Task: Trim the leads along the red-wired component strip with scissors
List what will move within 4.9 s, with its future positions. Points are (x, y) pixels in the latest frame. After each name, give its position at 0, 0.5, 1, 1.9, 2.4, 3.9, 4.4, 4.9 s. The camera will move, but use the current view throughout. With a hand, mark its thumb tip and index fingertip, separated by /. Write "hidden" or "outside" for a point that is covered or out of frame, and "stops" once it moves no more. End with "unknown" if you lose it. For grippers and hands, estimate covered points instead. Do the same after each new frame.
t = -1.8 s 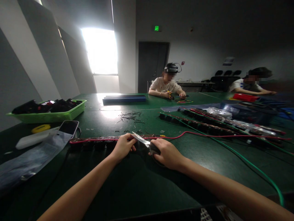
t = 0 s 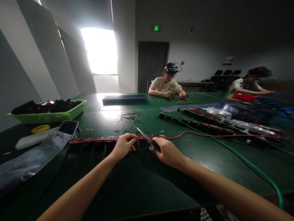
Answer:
right hand: (153, 148)/(150, 142) (149, 155)/(151, 143) (152, 154)/(150, 145) (151, 154)/(150, 145) (150, 154)/(150, 145) (150, 152)/(151, 144) (149, 155)/(152, 145) (149, 157)/(153, 147)

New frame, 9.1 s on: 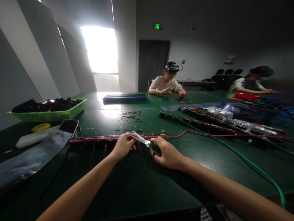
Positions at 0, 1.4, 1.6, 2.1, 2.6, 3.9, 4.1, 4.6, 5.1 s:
black-handled metal scissors: (147, 144) (147, 143) (147, 143) (148, 144) (147, 144) (147, 142) (152, 137) (150, 141) (147, 141)
right hand: (155, 154)/(149, 142) (153, 155)/(150, 142) (153, 154)/(149, 142) (153, 154)/(149, 146) (153, 154)/(149, 147) (154, 152)/(151, 146) (154, 145)/(154, 143) (153, 150)/(151, 142) (150, 154)/(151, 141)

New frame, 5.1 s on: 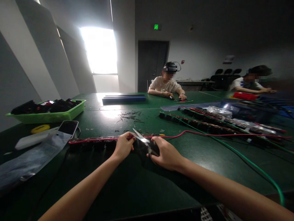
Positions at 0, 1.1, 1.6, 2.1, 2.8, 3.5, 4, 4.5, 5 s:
right hand: (150, 155)/(150, 142) (151, 154)/(150, 143) (151, 154)/(149, 143) (151, 153)/(150, 143) (152, 154)/(150, 143) (152, 154)/(150, 144) (153, 148)/(152, 142) stops

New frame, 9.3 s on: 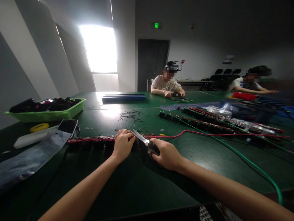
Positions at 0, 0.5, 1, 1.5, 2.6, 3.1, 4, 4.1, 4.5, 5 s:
black-handled metal scissors: (147, 142) (147, 142) (147, 143) (147, 142) (153, 136) (149, 139) (146, 142) stops
right hand: (153, 153)/(149, 142) (153, 152)/(149, 142) (153, 153)/(149, 142) (153, 153)/(151, 146) (155, 144)/(155, 139) (153, 149)/(151, 140) (149, 154)/(151, 143) stops

